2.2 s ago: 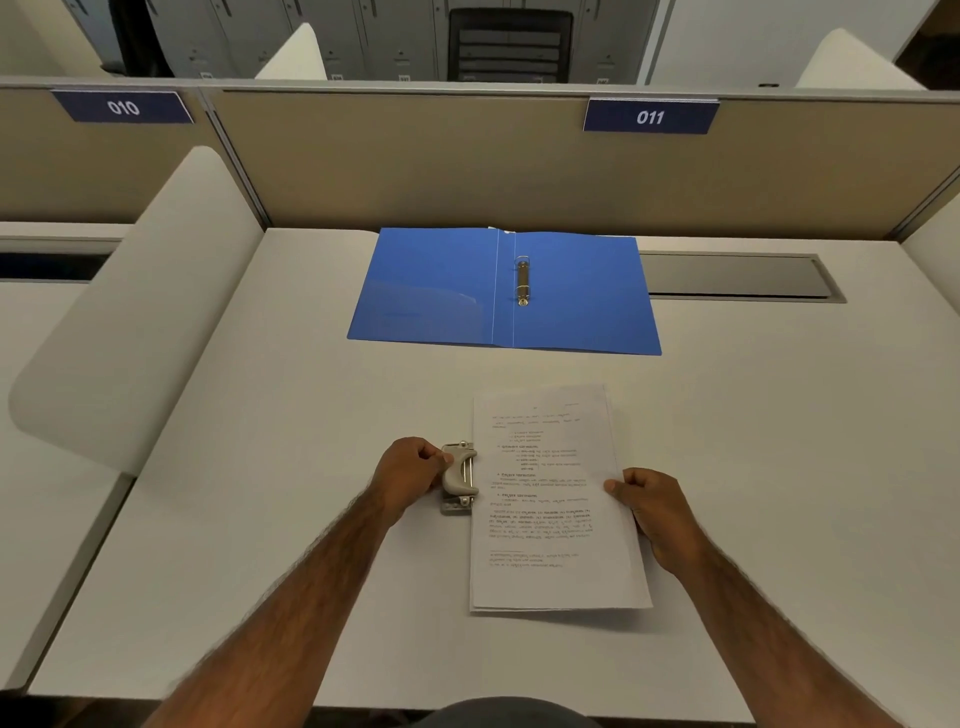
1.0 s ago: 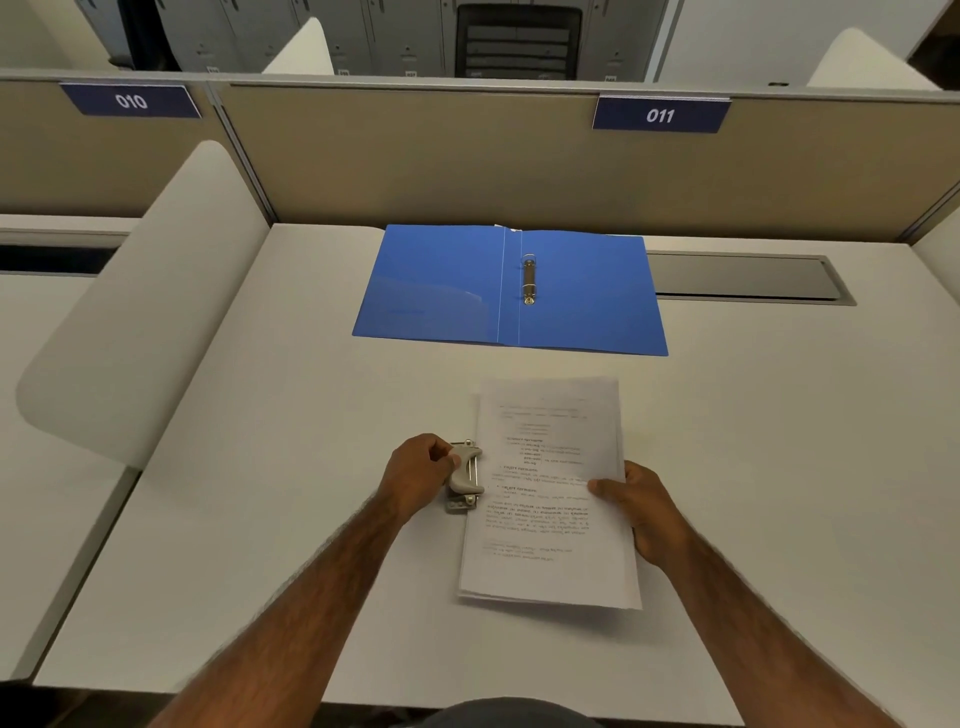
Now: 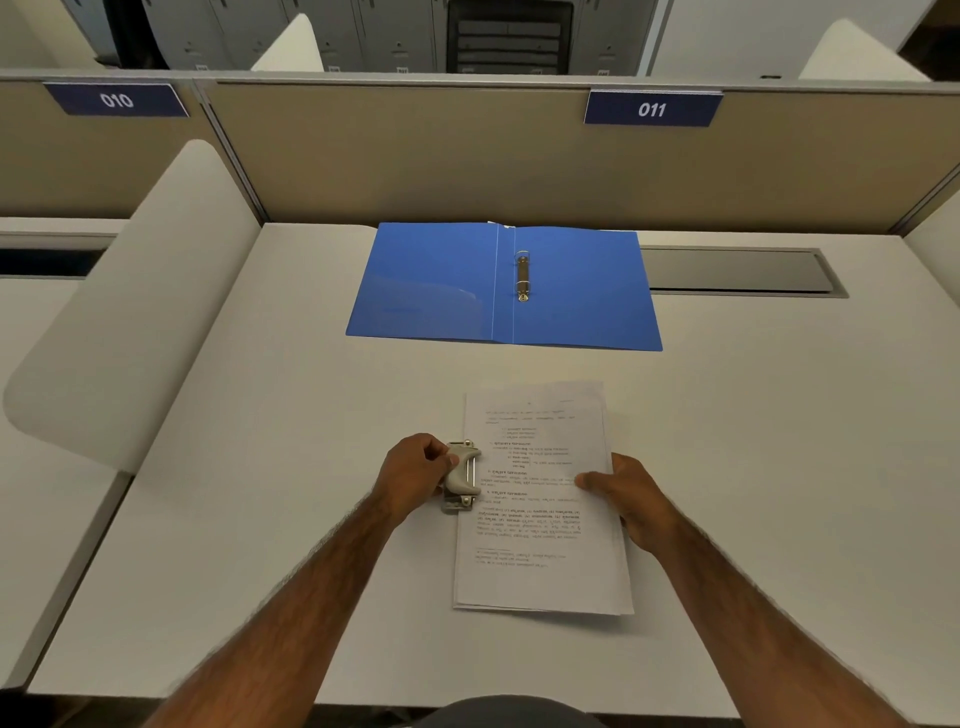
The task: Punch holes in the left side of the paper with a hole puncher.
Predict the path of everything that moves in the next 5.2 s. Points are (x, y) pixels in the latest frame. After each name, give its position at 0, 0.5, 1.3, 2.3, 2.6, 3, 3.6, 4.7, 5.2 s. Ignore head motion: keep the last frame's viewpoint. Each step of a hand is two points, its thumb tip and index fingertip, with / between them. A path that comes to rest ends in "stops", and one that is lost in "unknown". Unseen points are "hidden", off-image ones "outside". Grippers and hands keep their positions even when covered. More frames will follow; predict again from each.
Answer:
grey metal hole puncher: (461, 476) (462, 475) (466, 477) (470, 493) stops
left hand: (451, 457)/(446, 462) (451, 455)/(447, 460) (460, 432)/(447, 426) (478, 405)/(437, 387) (476, 406)/(437, 390) (474, 410)/(434, 392) (485, 413)/(458, 399) (462, 413)/(435, 389) (470, 406)/(446, 390)
right hand: (575, 483)/(570, 463) (576, 464)/(573, 449) (590, 441)/(584, 445) (608, 456)/(602, 470) (599, 452)/(603, 469) (594, 449)/(608, 468) (596, 441)/(604, 463) (594, 452)/(592, 464) (596, 454)/(587, 448)

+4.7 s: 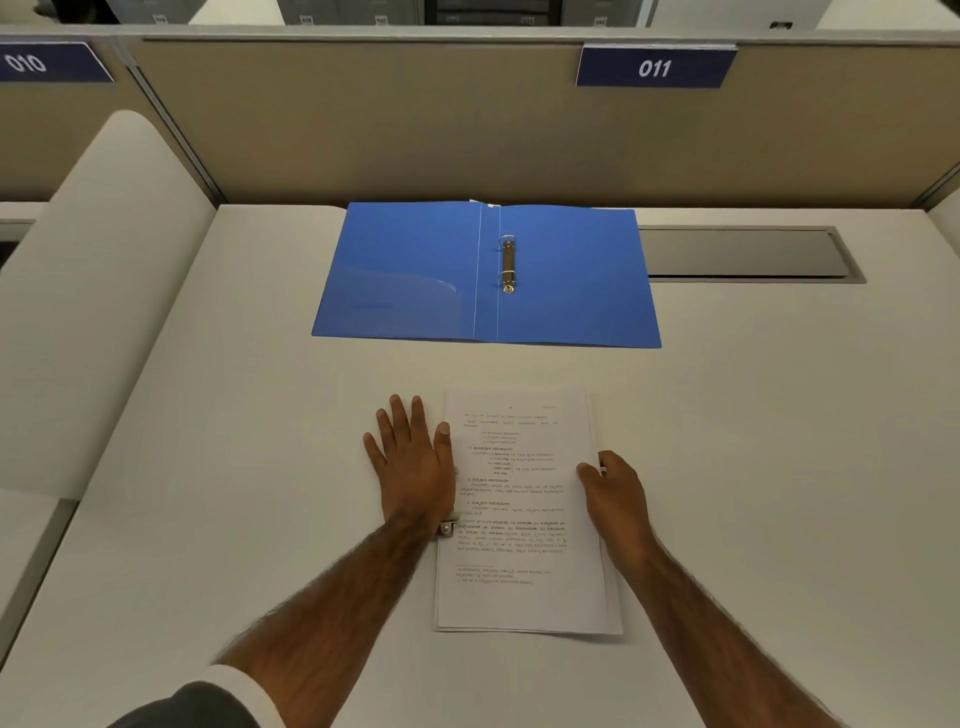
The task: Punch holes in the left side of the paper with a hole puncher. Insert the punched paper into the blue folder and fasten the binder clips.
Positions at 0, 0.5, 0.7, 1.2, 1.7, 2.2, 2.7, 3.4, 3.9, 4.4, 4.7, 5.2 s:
stack of printed papers: (523, 504) (524, 498) (525, 498) (527, 503) (529, 503) (524, 494) (547, 484) (571, 464) (631, 437) (655, 422) (660, 454) (648, 451)
grey metal hole puncher: (447, 524) (450, 516) (447, 492) (414, 487) (234, 462) stops
blue ring binder folder: (489, 272) (489, 272) (489, 272) (489, 272) (489, 272) (489, 272) (489, 272) (489, 272) (494, 281) (526, 390) (527, 451) (535, 452)
left hand: (439, 429)/(409, 399) (447, 421)/(422, 399) (432, 444)/(416, 442) (401, 480)/(397, 484) (220, 458)/(216, 458) (334, 467)/(325, 438) (496, 470)/(508, 459) (495, 362)/(474, 332) (536, 363)/(506, 321) (575, 515)/(539, 462) (584, 592)/(542, 538) (545, 474)/(543, 451)
right hand: (586, 468)/(583, 480) (587, 472)/(577, 464) (594, 482)/(587, 479) (601, 497)/(591, 496) (592, 490)/(594, 497) (582, 489)/(580, 484) (610, 479)/(602, 463) (638, 464)/(626, 450) (694, 446)/(680, 432) (723, 432)/(710, 415) (723, 456)/(708, 443) (705, 436)/(702, 438)

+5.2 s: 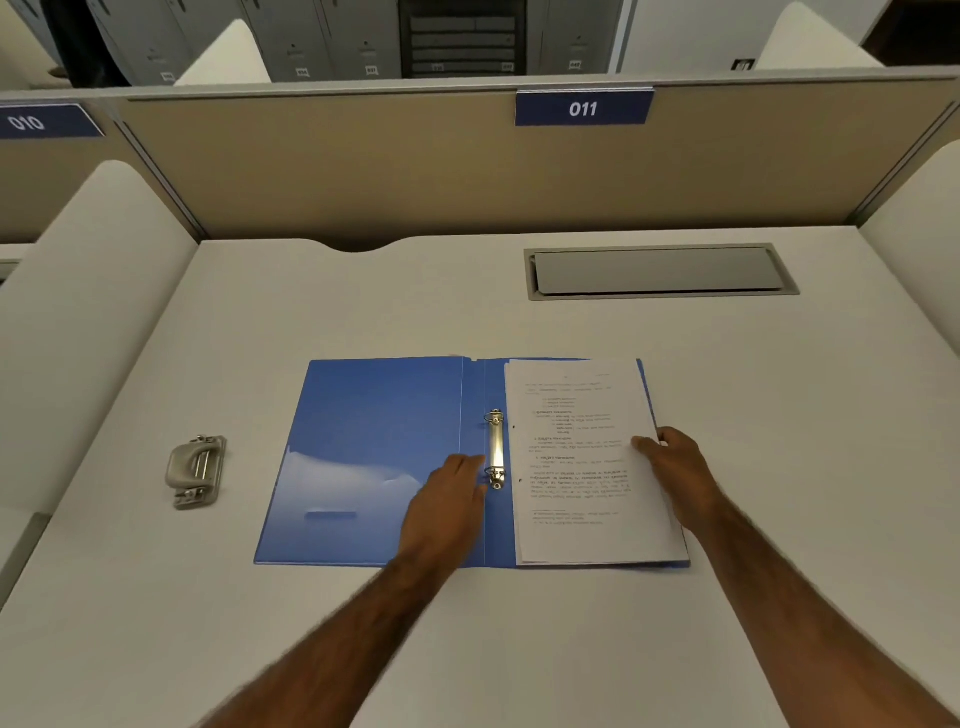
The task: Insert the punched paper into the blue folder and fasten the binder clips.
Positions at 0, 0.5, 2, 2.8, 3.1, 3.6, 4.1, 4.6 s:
stack of printed papers: (588, 456) (579, 456) (580, 457) (580, 457) (599, 441) (601, 394) (602, 404) (586, 433)
left hand: (481, 476)/(483, 456) (480, 466)/(485, 470) (516, 510)/(515, 477) (556, 546)/(560, 511) (555, 499)/(544, 464) (551, 396)/(553, 379) (554, 412)/(554, 399) (490, 428)/(504, 433)
right hand: (636, 438)/(636, 442) (640, 444)/(639, 443) (541, 472)/(553, 451) (615, 449)/(618, 450) (652, 454)/(637, 437) (651, 435)/(648, 411) (630, 433)/(633, 415) (626, 444)/(625, 423)

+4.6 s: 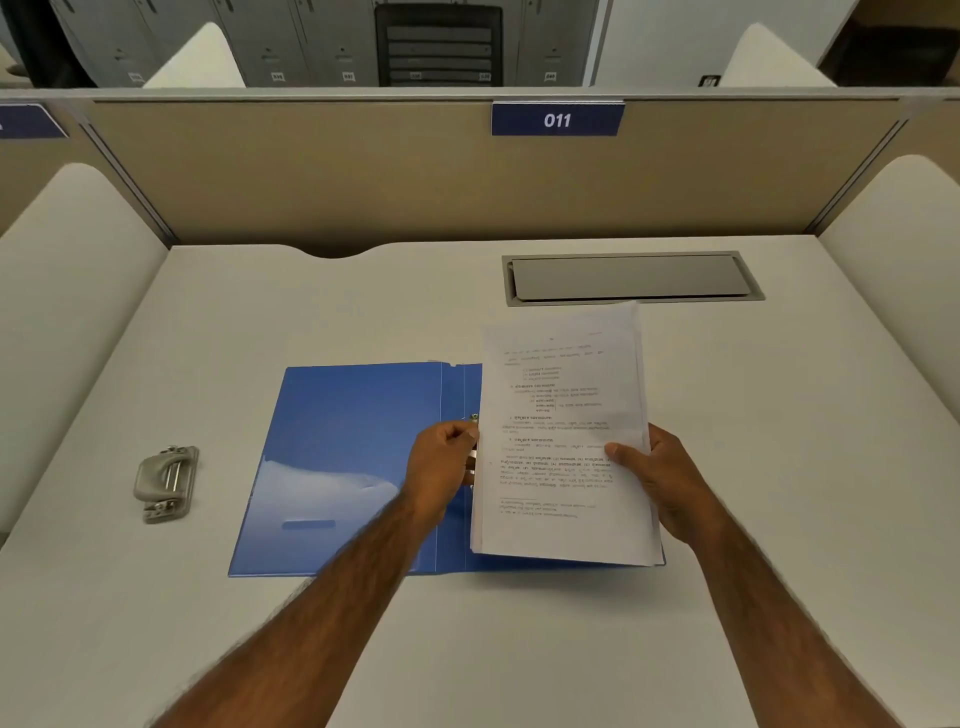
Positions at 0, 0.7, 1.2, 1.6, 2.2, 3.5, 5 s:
left hand: (470, 432)/(484, 437) (479, 463)/(477, 467) (478, 470)/(476, 469) (483, 475)/(479, 479) (474, 418)/(475, 428) (482, 414)/(481, 421) (490, 453)/(480, 464)
right hand: (603, 445)/(601, 425) (600, 446)/(596, 425) (596, 442)/(591, 421) (597, 443)/(594, 423) (605, 448)/(599, 429) (604, 447)/(597, 433) (620, 421)/(610, 433)

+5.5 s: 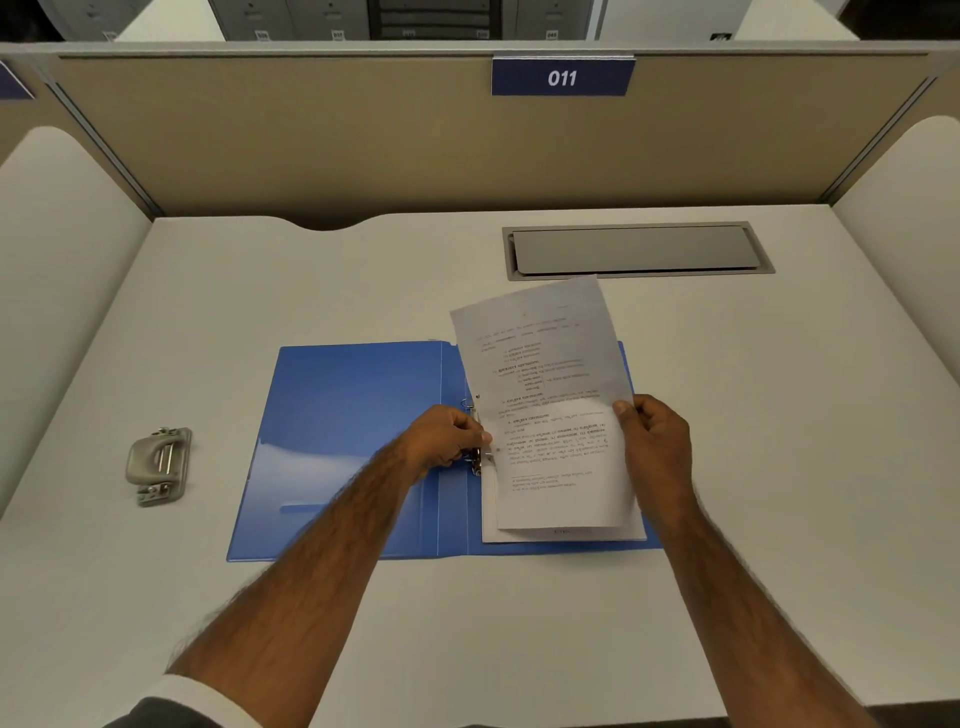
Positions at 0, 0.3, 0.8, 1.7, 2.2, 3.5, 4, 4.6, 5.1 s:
left hand: (490, 436)/(485, 445) (490, 430)/(487, 436) (482, 454)/(474, 457) (471, 388)/(467, 390) (488, 390)/(482, 399) (499, 389)/(456, 398) (520, 421)/(498, 407) (545, 513)/(525, 475) (562, 461)/(545, 464)
right hand: (620, 401)/(610, 409) (627, 393)/(616, 403) (611, 408)/(603, 419) (615, 407)/(608, 422) (619, 410)/(613, 426) (463, 447)/(487, 458) (527, 461)/(546, 467) (594, 487)/(630, 486) (568, 487)/(602, 469)

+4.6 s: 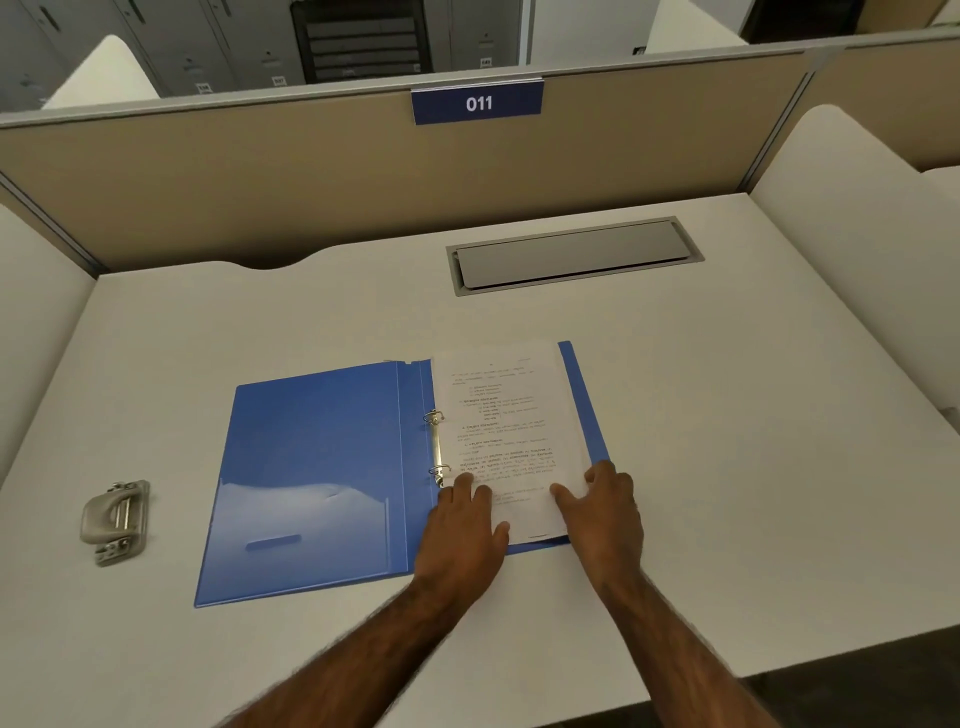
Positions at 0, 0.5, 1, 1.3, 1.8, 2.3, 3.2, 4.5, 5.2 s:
stack of printed papers: (509, 440) (510, 441) (505, 441) (507, 440) (466, 448) (431, 457) (425, 459) (382, 448) (360, 465)
left hand: (507, 514)/(486, 480) (516, 461)/(503, 466) (514, 444)/(507, 476) (516, 434)/(511, 467) (355, 475)/(349, 487) (302, 496)/(291, 506) (311, 444)/(311, 454) (394, 391)/(397, 405) (309, 447)/(305, 459)
right hand: (552, 482)/(587, 476) (526, 486)/(557, 464) (536, 485)/(566, 458) (510, 494)/(531, 468) (557, 475)/(588, 448) (538, 461)/(540, 470) (507, 491)/(546, 483) (384, 484)/(392, 472) (426, 500)/(435, 492)

